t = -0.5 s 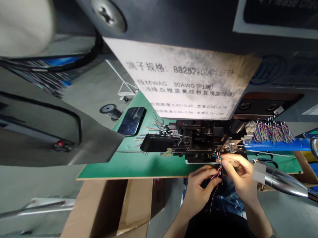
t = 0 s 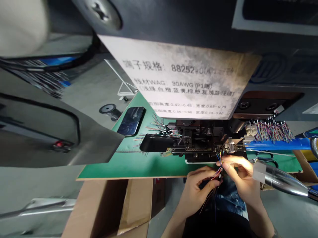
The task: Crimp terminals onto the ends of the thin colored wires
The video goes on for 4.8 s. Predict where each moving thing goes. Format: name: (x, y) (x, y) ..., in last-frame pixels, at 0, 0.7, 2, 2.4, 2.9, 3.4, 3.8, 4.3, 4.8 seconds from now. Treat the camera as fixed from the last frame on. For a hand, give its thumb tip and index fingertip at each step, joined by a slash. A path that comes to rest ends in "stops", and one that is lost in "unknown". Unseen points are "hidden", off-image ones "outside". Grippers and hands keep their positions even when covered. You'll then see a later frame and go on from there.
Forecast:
left hand: (220, 179)/(222, 180) (221, 181)/(223, 178) (220, 185)/(221, 187) (216, 175)/(221, 176) (215, 175)/(220, 175) (216, 180)/(220, 180) (214, 172)/(221, 173) (215, 181)/(219, 181) (210, 170)/(218, 171)
right hand: (223, 164)/(219, 162) (223, 164)/(219, 164) (223, 166)/(222, 173) (221, 160)/(219, 160) (221, 160)/(219, 159) (222, 165)/(221, 167) (222, 160)/(219, 157) (222, 164)/(220, 169) (221, 161)/(218, 159)

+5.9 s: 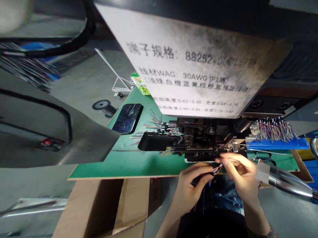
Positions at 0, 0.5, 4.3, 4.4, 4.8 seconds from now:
short cable with thin colored wires: hidden hidden (160, 153) (151, 168) (202, 194)
left hand: (212, 172)/(218, 171) (211, 172)/(217, 171) (157, 155)/(163, 155) (153, 166)/(158, 165) (214, 207)/(191, 193)

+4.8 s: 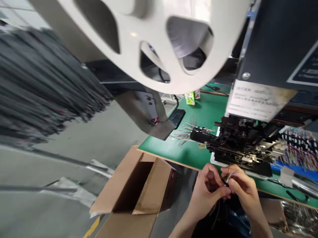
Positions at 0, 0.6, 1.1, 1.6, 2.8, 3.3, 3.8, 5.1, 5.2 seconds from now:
short cable with thin colored wires: (226, 184) (246, 179) (245, 182) (248, 185) (249, 184) (248, 182) (244, 178) (243, 184) (243, 183)
left hand: (237, 194)/(217, 181) (250, 184)/(243, 175) (249, 182)/(246, 176) (254, 177)/(245, 180) (250, 178)/(248, 178) (248, 177)/(249, 181) (245, 174)/(241, 179) (248, 178)/(242, 181) (246, 176)/(240, 178)
right hand: (227, 182)/(221, 180) (239, 178)/(240, 180) (240, 187)/(235, 180) (242, 191)/(241, 186) (248, 187)/(241, 183) (243, 184)/(243, 182) (242, 180)/(239, 179) (242, 188)/(238, 182) (242, 189)/(239, 183)

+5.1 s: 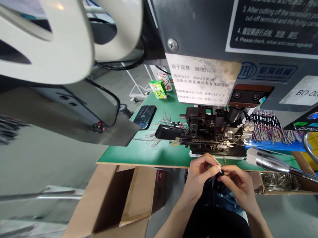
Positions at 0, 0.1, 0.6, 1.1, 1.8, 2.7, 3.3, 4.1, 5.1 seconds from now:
short cable with thin colored wires: (220, 173) (219, 172) (219, 174) (220, 172) (223, 169) (222, 169) (227, 166) (220, 161) (218, 164)
left hand: (222, 167)/(217, 171) (220, 165)/(215, 169) (218, 170)/(216, 175) (221, 167)/(217, 173) (222, 164)/(219, 170) (231, 182)/(226, 177) (233, 178)/(228, 177) (223, 166)/(222, 168) (221, 174)/(217, 176)
right hand: (220, 176)/(217, 171) (220, 176)/(217, 172) (222, 176)/(215, 172) (220, 176)/(217, 172) (223, 172)/(219, 170) (225, 169)/(221, 165) (229, 159)/(227, 157) (222, 152)/(220, 153) (220, 157)/(220, 158)

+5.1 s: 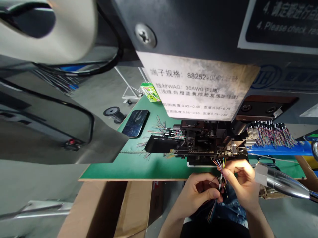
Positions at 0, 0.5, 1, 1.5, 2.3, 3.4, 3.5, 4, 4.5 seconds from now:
left hand: (225, 194)/(219, 192) (226, 181)/(220, 183) (224, 185)/(219, 185) (224, 185)/(221, 185) (221, 188)/(219, 187) (220, 185)/(218, 184) (219, 190)/(217, 189) (223, 182)/(220, 182) (222, 181)/(220, 182)
right hand: (223, 169)/(223, 171) (221, 164)/(219, 161) (222, 165)/(219, 164) (223, 164)/(222, 163) (222, 166)/(221, 168) (222, 164)/(219, 163) (222, 169)/(220, 171) (223, 163)/(219, 161) (223, 162)/(219, 159)

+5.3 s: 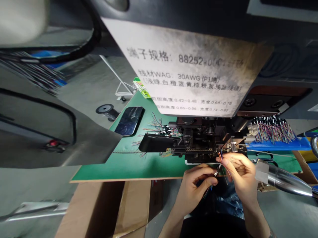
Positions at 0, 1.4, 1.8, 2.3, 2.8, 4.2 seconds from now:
short cable with thin colored wires: (218, 171) (217, 170) (216, 177) (217, 170) (216, 171) (217, 174)
left hand: (219, 177)/(218, 177) (215, 175)/(218, 174) (215, 185)/(216, 184) (216, 174)/(217, 174) (216, 178)/(216, 179) (215, 179)/(217, 182)
right hand: (222, 159)/(220, 158) (221, 160)/(218, 158) (221, 167)/(220, 171) (222, 160)/(219, 159) (221, 163)/(219, 163) (221, 165)/(220, 164)

